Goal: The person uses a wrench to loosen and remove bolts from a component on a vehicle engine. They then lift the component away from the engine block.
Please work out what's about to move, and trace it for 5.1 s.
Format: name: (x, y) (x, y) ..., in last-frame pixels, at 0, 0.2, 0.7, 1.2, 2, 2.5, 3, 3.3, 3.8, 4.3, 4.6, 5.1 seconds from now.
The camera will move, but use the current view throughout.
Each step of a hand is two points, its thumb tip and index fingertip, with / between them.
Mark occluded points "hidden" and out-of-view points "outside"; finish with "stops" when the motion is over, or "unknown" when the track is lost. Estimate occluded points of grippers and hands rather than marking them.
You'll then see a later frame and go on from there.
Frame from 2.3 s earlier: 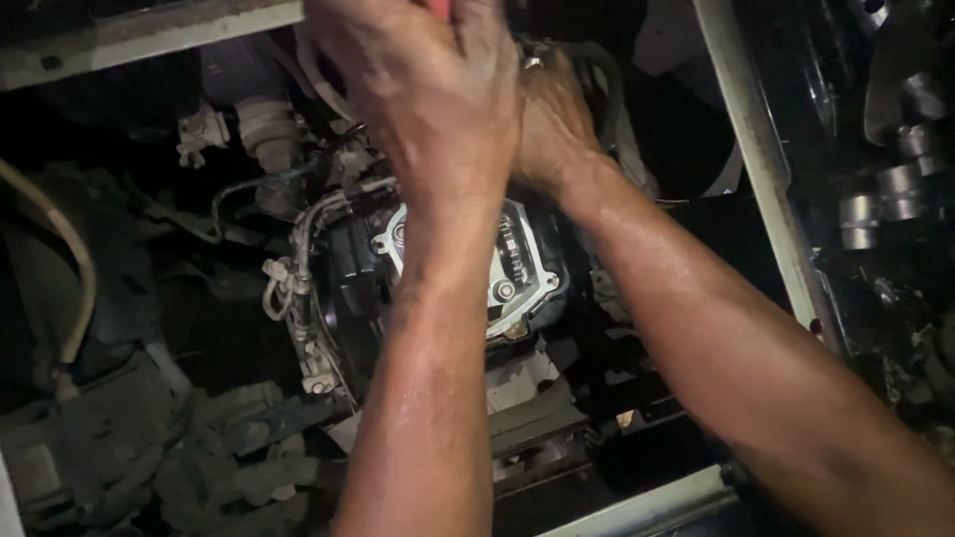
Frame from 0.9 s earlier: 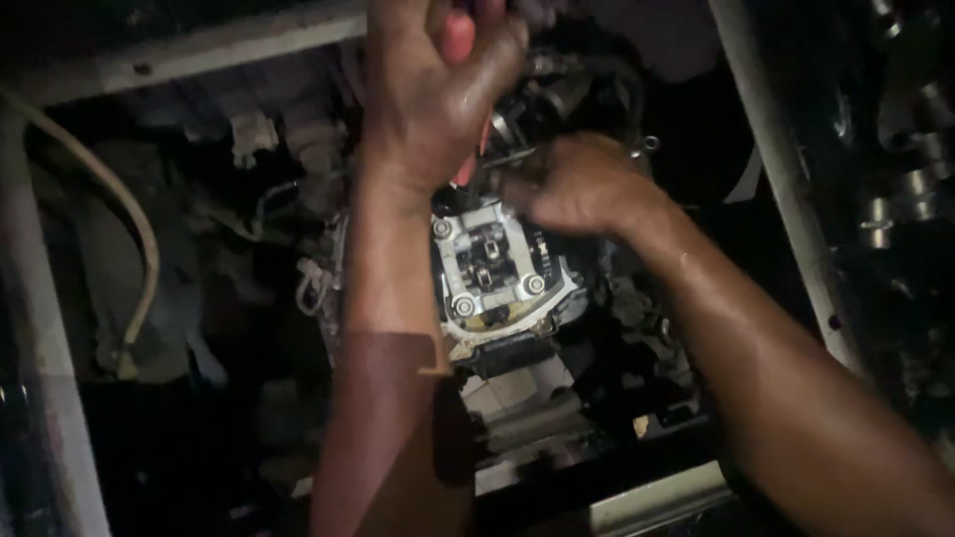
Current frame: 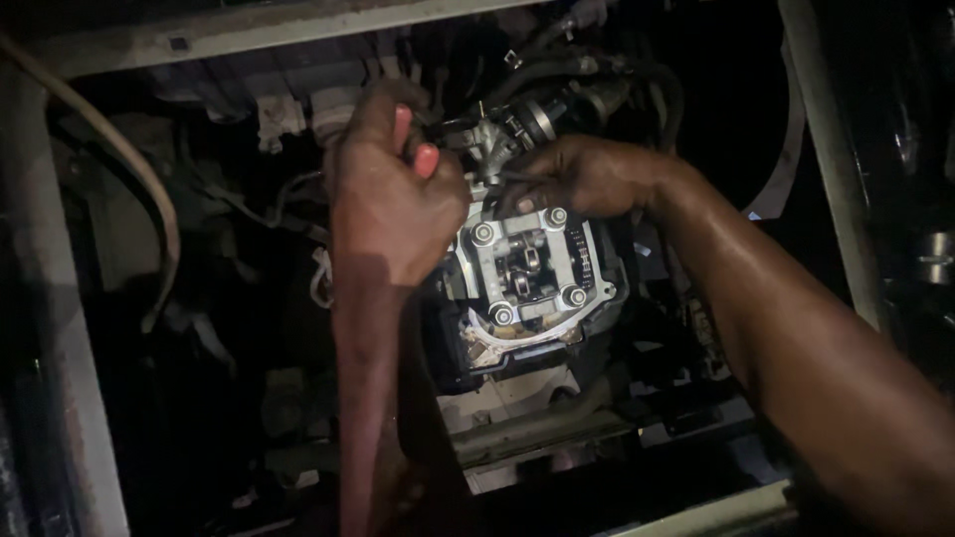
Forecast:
red-handled pliers: (418, 146) (417, 144) (414, 147) (414, 142) (398, 145) (384, 129) (448, 112) (430, 114) (431, 113) (496, 102) (524, 68) (517, 81)
small offset ring wrench: (540, 175) (540, 172) (539, 171) (535, 160) (554, 165) (559, 171) (563, 153) (567, 167) (586, 182) (567, 157) (568, 156) (558, 148)
left hand: (432, 162)/(430, 101) (430, 162)/(429, 110) (431, 160)/(424, 98) (428, 155)/(425, 99) (411, 147)/(382, 80) (374, 146)/(357, 98) (465, 127)/(469, 81) (444, 130)/(449, 84) (435, 138)/(445, 85) (489, 112)/(524, 62) (529, 67)/(561, 41) (523, 87)/(570, 41)
right hand: (520, 213)/(499, 212) (520, 209)/(503, 206) (514, 214)/(501, 217) (519, 209)/(515, 196) (533, 190)/(540, 181) (545, 184)/(566, 147) (537, 187)/(586, 47) (555, 188)/(580, 81) (572, 185)/(589, 174) (551, 174)/(578, 82) (554, 171)/(584, 55) (541, 169)/(572, 39)

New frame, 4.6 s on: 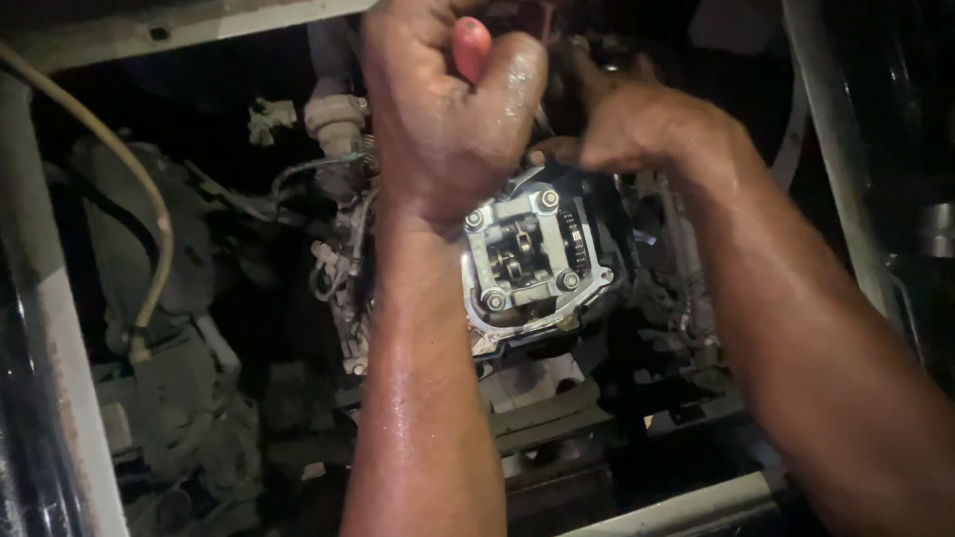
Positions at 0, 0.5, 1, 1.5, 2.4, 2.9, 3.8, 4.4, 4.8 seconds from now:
red-handled pliers: (500, 45) (494, 60) (527, 26) (556, 82) (590, 94) (611, 55) (467, 42) (544, 65) (579, 79)
small offset ring wrench: (555, 143) (545, 136) (567, 117) hidden hidden (649, 114) (540, 136) (587, 101) (593, 98)
left hand: (505, 44)/(536, 15) (500, 66)/(546, 16) (550, 41)/(553, 21) (547, 132)/(553, 90) (597, 133)/(618, 43) (629, 69)/outside (460, 67)/(465, 47) (535, 110)/(566, 67) (574, 119)/(589, 51)
right hand: (541, 158)/(568, 40) (528, 157)/(554, 23) (542, 153)/(534, 67) (539, 158)/(529, 89) (527, 165)/(522, 113) (532, 163)/(542, 129) (524, 162)/(559, 30) (517, 146)/(524, 57) (522, 164)/(520, 94)

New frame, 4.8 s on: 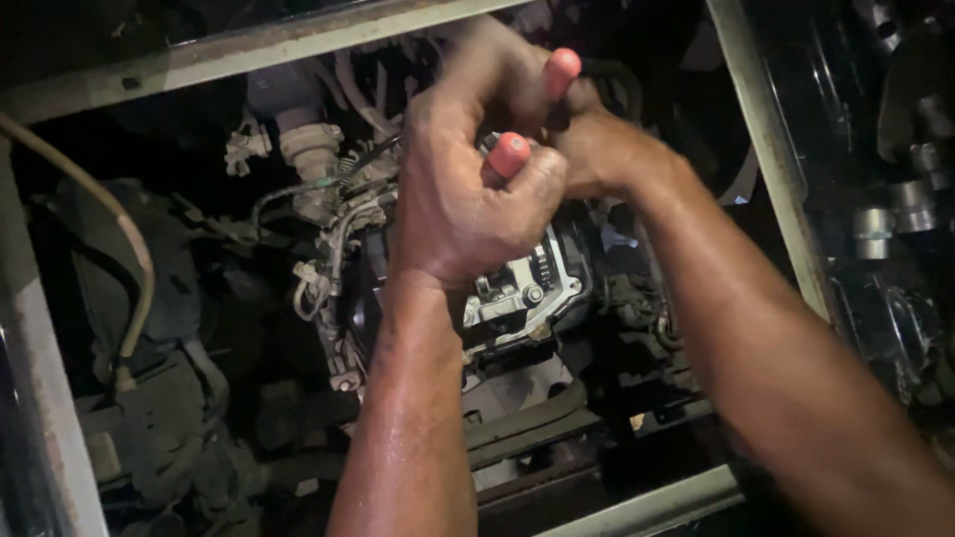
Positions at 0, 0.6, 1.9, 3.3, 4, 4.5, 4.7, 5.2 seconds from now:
red-handled pliers: (537, 113) (527, 100) (323, 190) (338, 169) (412, 190) (452, 220) (453, 212) (453, 226)
small offset ring wrench: (568, 118) (577, 115) (496, 171) (484, 185) (524, 184) (504, 166) (508, 165) (516, 163)
left hand: (535, 150)/(545, 87) (535, 121)/(556, 71) (346, 183)/(330, 162) (357, 166)/(335, 137) (433, 204)/(409, 156) (446, 237)/(455, 191) (448, 231)/(458, 200) (440, 254)/(457, 184)
right hand: (503, 183)/(499, 115) (504, 176)/(487, 130) (483, 208)/(482, 198) (488, 223)/(484, 209) (516, 194)/(538, 169) (495, 187)/(484, 103) (508, 191)/(510, 88) (507, 182)/(514, 95)

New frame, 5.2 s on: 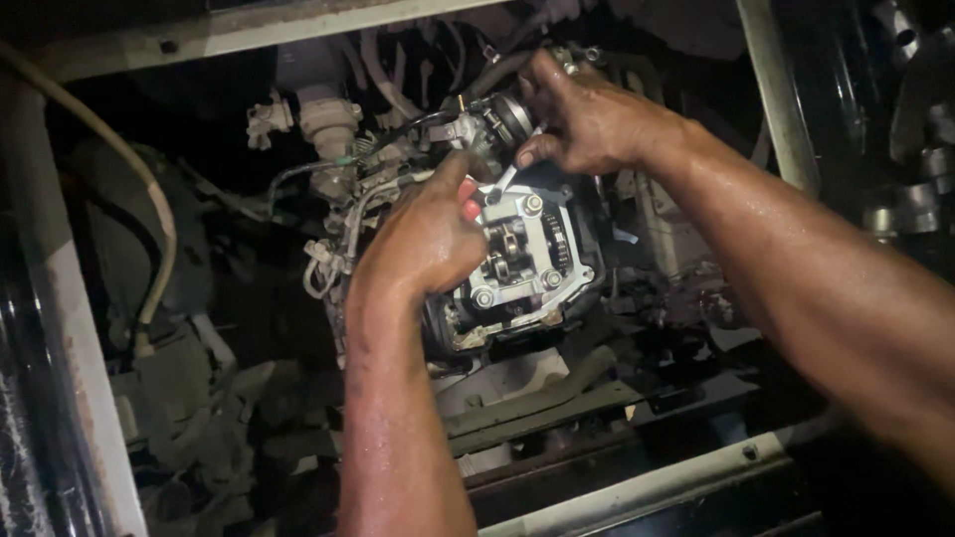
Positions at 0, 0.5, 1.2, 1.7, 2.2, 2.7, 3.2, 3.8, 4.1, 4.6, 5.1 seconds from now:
red-handled pliers: (470, 200) (466, 202) (466, 193) (469, 189) (407, 167) (404, 165) (405, 167) (409, 172) (408, 168) (431, 171) (433, 165)
small offset ring wrench: (531, 143) (535, 143) (540, 140) (543, 141) (511, 150) (497, 158) (498, 159) (486, 154) (489, 148) (560, 319) (540, 312)
left hand: (458, 225)/(475, 160) (447, 252)/(476, 153) (454, 244)/(478, 136) (451, 249)/(476, 132) (410, 184)/(417, 124) (403, 193)/(408, 129) (404, 203)/(407, 128) (403, 200)/(409, 130) (401, 197)/(407, 133) (419, 196)/(439, 152) (424, 194)/(441, 153)
right hand: (522, 162)/(532, 78) (524, 161)/(534, 73) (527, 164)/(532, 83) (528, 157)/(533, 85) (492, 183)/(492, 171) (496, 190)/(489, 179) (488, 188)/(494, 179) (491, 191)/(485, 177) (491, 193)/(488, 178) (555, 325)/(562, 324) (519, 312)/(526, 297)

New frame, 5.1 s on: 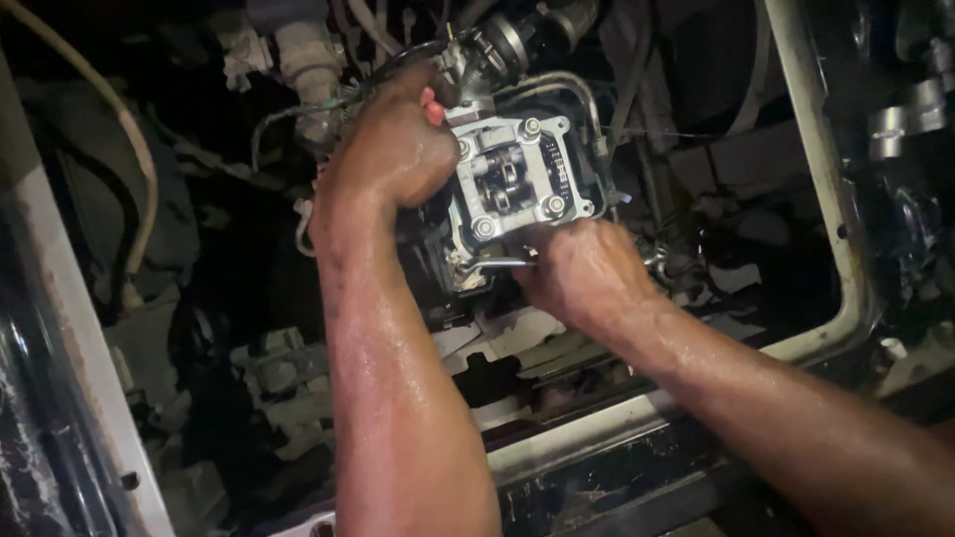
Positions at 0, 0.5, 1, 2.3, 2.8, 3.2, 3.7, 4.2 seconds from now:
red-handled pliers: (433, 106) (430, 111) (434, 111) (438, 115) (448, 121) (462, 126) (468, 125) (474, 128)
small offset ring wrench: (545, 263) (543, 261) (542, 260) (591, 220) (588, 220) (592, 229) (605, 237) (609, 249)
left hand: (424, 135)/(440, 95) (420, 133)/(442, 102) (419, 135)/(434, 83) (428, 136)/(449, 97) (439, 137)/(462, 107) (449, 145)/(473, 118) (449, 146)/(471, 130) (459, 150)/(480, 132)
right hand: (523, 262)/(530, 248) (523, 260)/(544, 264) (523, 262)/(538, 257) (571, 224)/(580, 216) (566, 224)/(562, 216) (552, 231)/(567, 223) (557, 237)/(577, 243) (565, 251)/(579, 248)

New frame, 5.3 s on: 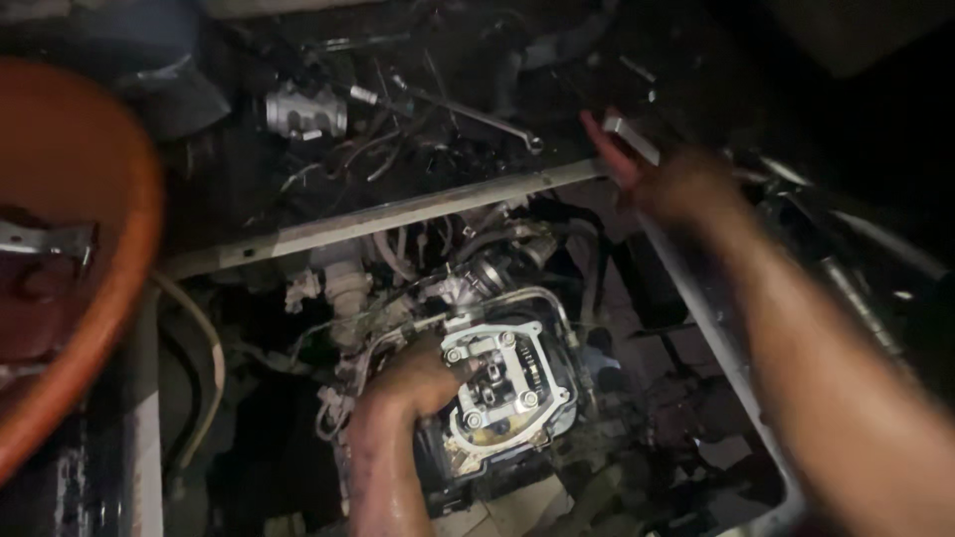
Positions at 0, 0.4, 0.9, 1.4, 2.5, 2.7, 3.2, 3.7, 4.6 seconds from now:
red-handled pliers: (612, 149) (611, 69) (627, 98) stops
small offset ring wrench: (639, 143) (646, 56) (645, 68) (645, 68) (645, 68) hidden hidden hidden hidden
metal throttle body with connector: (306, 112) (306, 112) (306, 112) (306, 112) (349, 151) (469, 231) (553, 277) (579, 260) (545, 257)
left hand: (482, 357)/(457, 333) (470, 366)/(442, 332) (461, 365)/(452, 336) (436, 328)/(435, 289) (391, 174)/(289, 118) (483, 277)/(451, 199) (546, 310)/(550, 254) (486, 328)/(476, 277) (488, 300)/(473, 230)
right hand: (624, 206)/(656, 172) (600, 120)/(623, 58) (558, 243)/(553, 236) (540, 335)/(502, 299) (542, 317)/(527, 305) (578, 242)/(567, 224) (573, 279)/(548, 246) (613, 227)/(587, 228) (595, 257)/(557, 240)

